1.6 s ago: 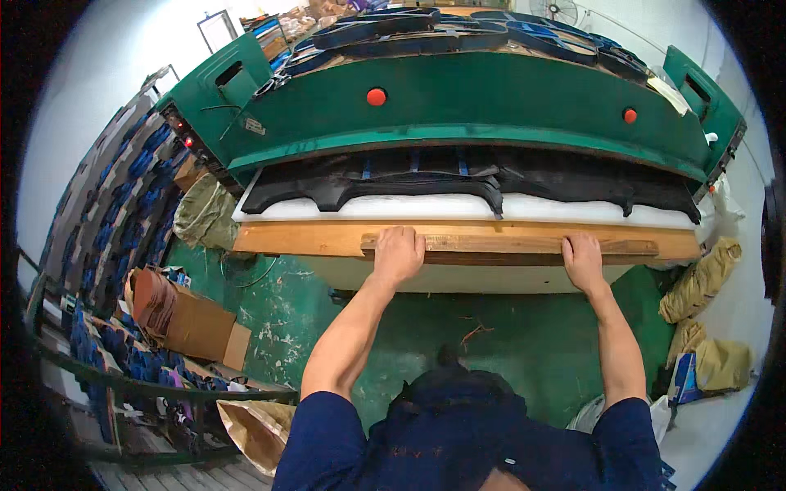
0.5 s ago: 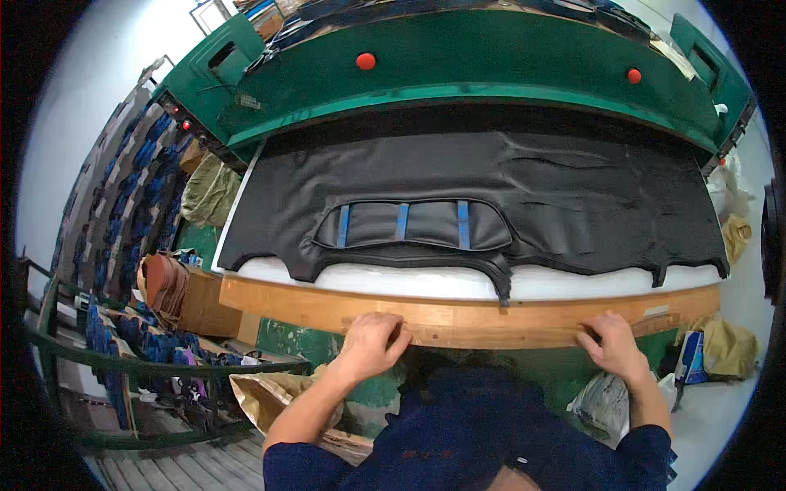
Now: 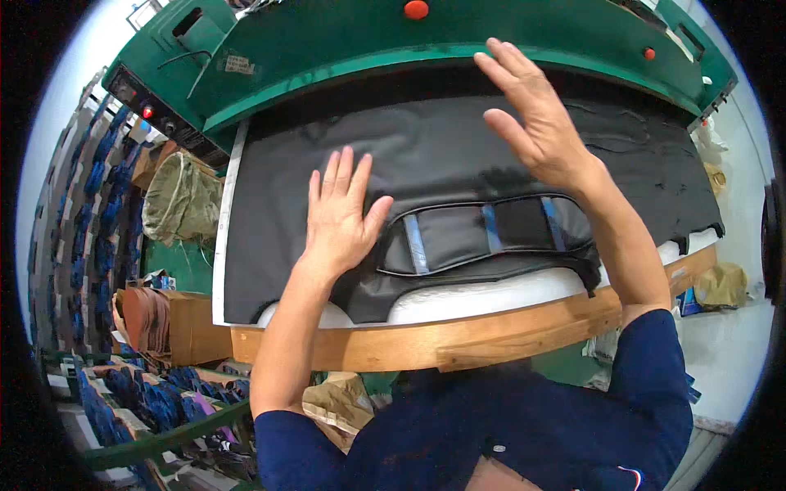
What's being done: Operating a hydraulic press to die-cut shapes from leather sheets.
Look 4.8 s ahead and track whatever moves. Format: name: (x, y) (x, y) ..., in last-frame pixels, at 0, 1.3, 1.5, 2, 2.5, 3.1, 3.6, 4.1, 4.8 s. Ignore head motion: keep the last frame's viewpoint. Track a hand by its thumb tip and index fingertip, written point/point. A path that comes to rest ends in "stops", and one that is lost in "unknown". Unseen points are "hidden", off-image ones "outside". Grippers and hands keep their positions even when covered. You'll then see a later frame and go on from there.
black cutting die with three blue crossbars: (489, 233) (489, 233) (489, 233) (489, 233) (489, 233) (498, 250) (501, 251) stops
left hand: (381, 201)/(364, 157) (524, 356)/(545, 327) (530, 357)/(551, 327) (540, 330)/(536, 315) (531, 343)/(537, 326) (383, 286)/(379, 232) unknown
right hand: (489, 120)/(481, 64) (500, 322)/(503, 306) (519, 325)/(521, 309) (545, 321)/(559, 301) (544, 317)/(546, 307) (417, 256)/(429, 239) (432, 254)/(451, 237) (443, 253)/(460, 237) (434, 234)/(454, 219)

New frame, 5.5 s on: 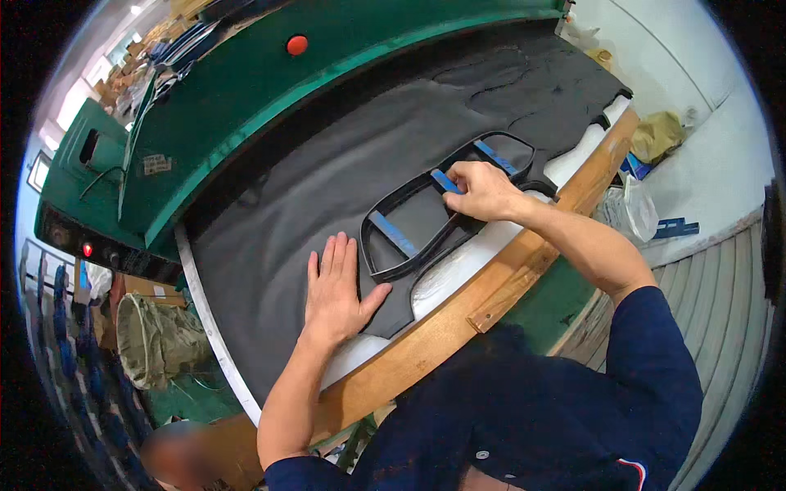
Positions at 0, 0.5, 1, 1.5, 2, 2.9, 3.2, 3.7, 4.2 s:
wooden sliding press tray with white board and black leather: (510, 276) (510, 276) (510, 276) (510, 276) (510, 276) (510, 276) (510, 276) (510, 276) (520, 257)
black cutting die with three blue crossbars: (442, 194) (403, 149) (392, 161) (412, 146) (410, 150) (399, 155) (397, 153) (398, 153) (443, 119)
left hand: (385, 287)/(348, 240) (382, 283)/(352, 251) (341, 263)/(314, 242) (310, 258)/(299, 255) (317, 256)/(306, 252) (338, 237)/(319, 231) (334, 236)/(315, 227) (330, 236)/(310, 230) (477, 318)/(475, 314)
right hand: (449, 197)/(453, 181) (409, 152)/(415, 143) (412, 135)/(410, 123) (493, 122)/(479, 108) (496, 125)/(483, 117) (500, 121)/(488, 110) (559, 165)/(553, 146) (584, 188)/(580, 182) (611, 164)/(607, 164)

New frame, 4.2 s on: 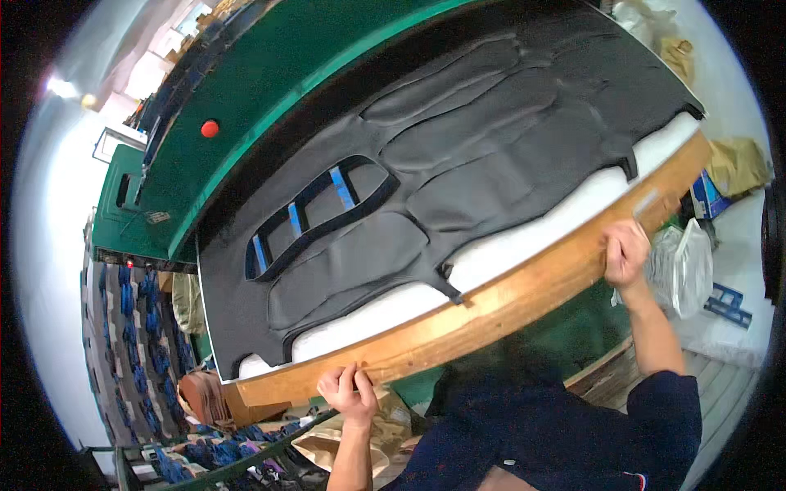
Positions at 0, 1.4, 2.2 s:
wooden sliding press tray with white board and black leather: (467, 317) (426, 241) (448, 253)
left hand: (353, 373)/(354, 369) (325, 300)/(323, 298) (331, 306)/(328, 306)
right hand: (614, 237)/(609, 235) (576, 164)/(576, 168) (583, 176)/(586, 177)

